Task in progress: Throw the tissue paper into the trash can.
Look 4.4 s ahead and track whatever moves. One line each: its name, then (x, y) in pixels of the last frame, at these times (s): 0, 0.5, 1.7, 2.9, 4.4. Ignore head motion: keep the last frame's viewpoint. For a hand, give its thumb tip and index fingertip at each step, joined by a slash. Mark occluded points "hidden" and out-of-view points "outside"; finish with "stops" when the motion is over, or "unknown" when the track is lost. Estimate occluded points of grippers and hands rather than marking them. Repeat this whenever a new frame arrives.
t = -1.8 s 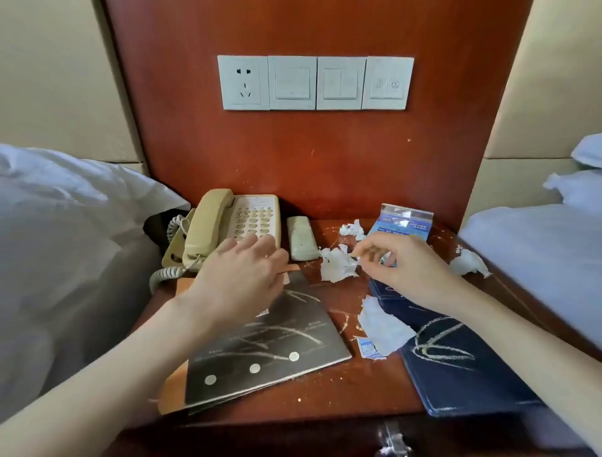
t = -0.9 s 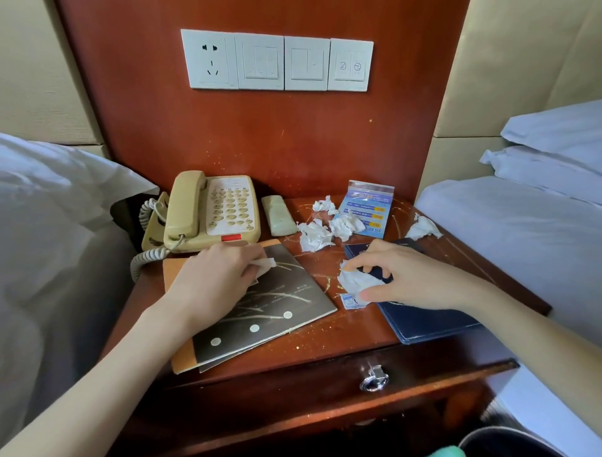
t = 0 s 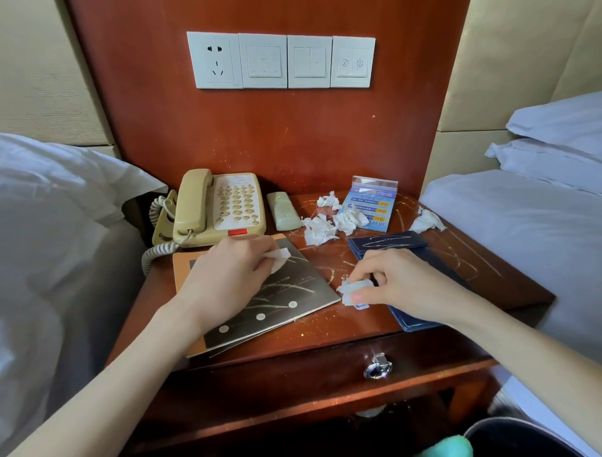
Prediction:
white tissue piece: (279, 257) (380, 260) outside hidden hidden
flat white tissue: (354, 289) (459, 276) outside hidden hidden
small blue and white packet: (361, 305) (450, 294) hidden hidden hidden
large crumpled white tissue: (319, 230) (319, 230) (319, 230) (351, 216) (385, 176)
crumpled white tissue: (427, 221) (427, 221) (427, 221) (425, 221) (459, 221)
left hand: (269, 252)/(274, 261) (374, 250)/(376, 266) (515, 398)/(536, 403) (361, 210)/(362, 204) (400, 172)/(405, 183)
right hand: (343, 296)/(340, 288) (448, 279)/(452, 285) outside (429, 223)/(424, 208) (461, 227)/(449, 217)

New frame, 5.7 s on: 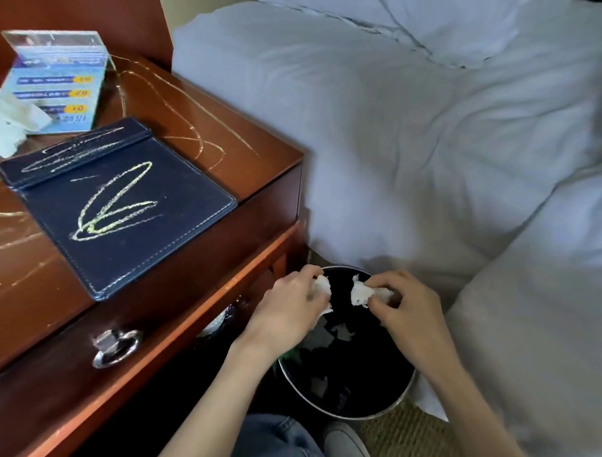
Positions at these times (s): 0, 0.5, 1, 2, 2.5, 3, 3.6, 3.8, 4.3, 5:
large crumpled white tissue: (323, 288) (319, 336) hidden hidden hidden hidden hidden hidden hidden hidden
crumpled white tissue: (365, 293) (341, 356) hidden hidden hidden hidden hidden hidden hidden hidden
small crumpled white tissue: outside outside outside outside outside outside outside outside (2, 197) (315, 284)
crumpled white tissue wad: (16, 122) (16, 122) (16, 122) (16, 122) outside (16, 92) outside outside (119, 135) (365, 279)
left hand: (327, 291)/(327, 273) (296, 263)/(306, 270) (170, 160)/(188, 176) outside outside outside outside outside (17, 194)/(33, 210) (307, 280)/(316, 292)
right hand: (369, 301)/(361, 287) (361, 277)/(355, 275) (269, 161)/(253, 161) outside outside (3, 105)/(3, 105) (13, 54)/(16, 49) outside (150, 145)/(140, 128) (360, 277)/(362, 270)

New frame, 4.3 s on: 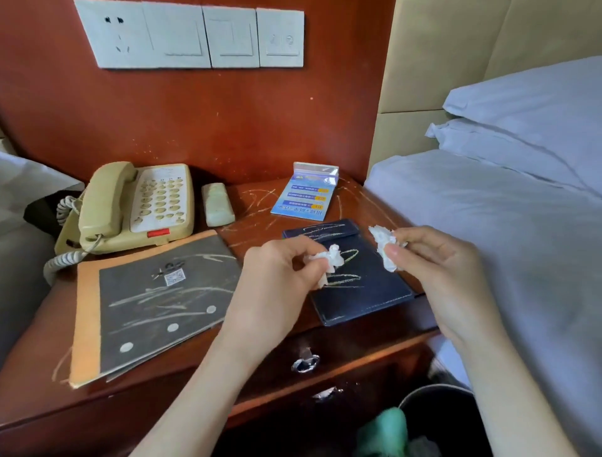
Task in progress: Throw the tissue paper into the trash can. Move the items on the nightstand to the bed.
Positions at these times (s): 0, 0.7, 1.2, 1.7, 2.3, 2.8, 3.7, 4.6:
small crumpled white tissue: (328, 260) (461, 394) outside hidden hidden hidden hidden hidden
crumpled white tissue wad: (385, 245) (523, 413) (524, 427) outside hidden hidden hidden hidden
gray and orange booklet: (158, 303) (158, 303) (158, 303) (158, 303) (158, 303) (158, 303) (165, 293) (210, 191)
left hand: (323, 258)/(328, 268) (451, 387)/(461, 403) (449, 417)/(456, 399) (418, 363)/(434, 370) (312, 292)/(330, 302) (202, 273)/(216, 272) (84, 287)/(99, 262) (114, 204)/(120, 162)
right hand: (384, 249)/(386, 240) (514, 411)/(520, 403) (519, 430)/(524, 407) (493, 397)/(485, 387) (396, 306)/(388, 297) (292, 263)/(281, 256) (221, 299)/(216, 259) (284, 226)/(265, 191)

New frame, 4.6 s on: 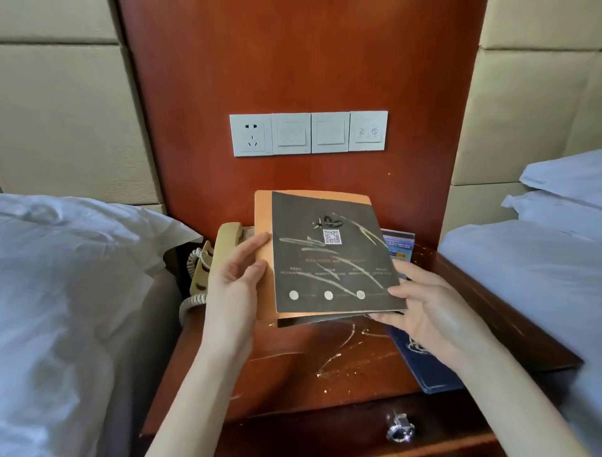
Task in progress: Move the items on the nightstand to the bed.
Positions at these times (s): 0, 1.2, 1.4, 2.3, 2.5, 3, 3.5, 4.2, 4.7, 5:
gray and orange booklet: (327, 256) (561, 228) (567, 242) (579, 260) (582, 255) stops
dark blue notepad holder: (425, 360) (425, 360) (425, 360) (425, 360) (425, 360) (425, 360) (425, 360) (439, 335) (446, 325) (459, 292)
left hand: (258, 262)/(272, 233) (507, 246)/(523, 219) (511, 252)/(512, 228) (495, 250)/(499, 252) (475, 239)/(488, 244) (426, 250)/(438, 259) (392, 311)/(373, 277) (396, 301)/(378, 285) (397, 291)/(389, 274) (399, 263)/(398, 250)
right hand: (385, 290)/(368, 258) outside outside outside outside (508, 284)/(500, 277) (483, 382)/(450, 322) (489, 387)/(456, 323) (486, 382)/(465, 316) (497, 345)/(492, 287)

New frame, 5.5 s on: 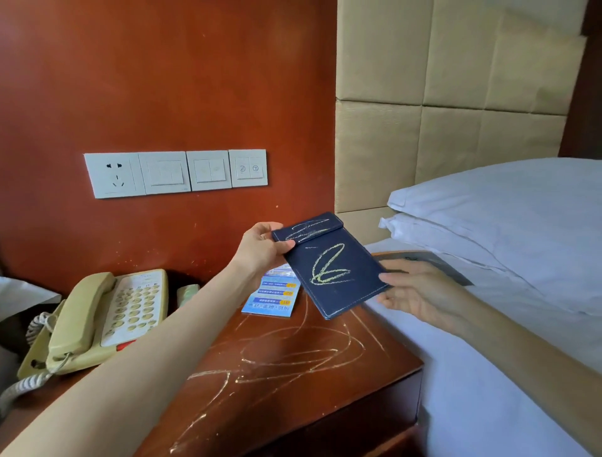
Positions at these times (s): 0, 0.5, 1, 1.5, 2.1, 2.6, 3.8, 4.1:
dark blue notepad holder: (330, 264) (376, 256) (415, 257) (418, 266) (403, 271) stops
blue acrylic sign stand: (274, 290) (274, 290) (274, 290) (274, 290) (274, 290) (274, 290) (276, 275) (298, 260)
left hand: (293, 243)/(284, 228) (331, 237)/(324, 226) (352, 260)/(363, 266) (347, 271)/(361, 278) (310, 279)/(325, 285) (239, 279)/(245, 278) (253, 277)/(256, 270) (279, 268)/(278, 258)
right hand: (376, 281)/(364, 267) (423, 272)/(415, 270) (450, 272)/(450, 269) (458, 272)/(457, 266) (409, 269)/(401, 268) (316, 276)/(313, 269) (297, 289)/(296, 283) (317, 277)/(318, 259)

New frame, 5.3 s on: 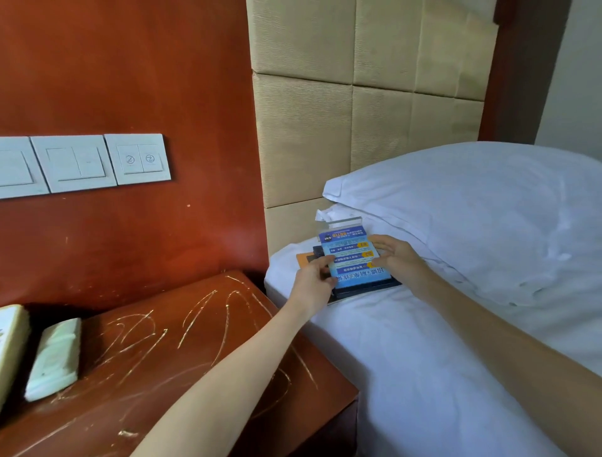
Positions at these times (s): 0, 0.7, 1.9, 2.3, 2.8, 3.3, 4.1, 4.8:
blue acrylic sign stand: (353, 254) (352, 260) (339, 258) stops
pale green remote control: (55, 359) (55, 359) (55, 359) (55, 359) (48, 354) (33, 328) (195, 310) (334, 258)
left hand: (332, 280)/(331, 258) (303, 261)/(315, 258) outside outside outside outside (155, 330)/(154, 284) (306, 276)/(296, 252)
right hand: (375, 266)/(367, 244) (371, 254)/(364, 244) (96, 317)/(78, 319) (26, 374)/(60, 333) (27, 379)/(61, 354) (43, 363)/(76, 333) (221, 334)/(219, 301) (355, 274)/(356, 237)

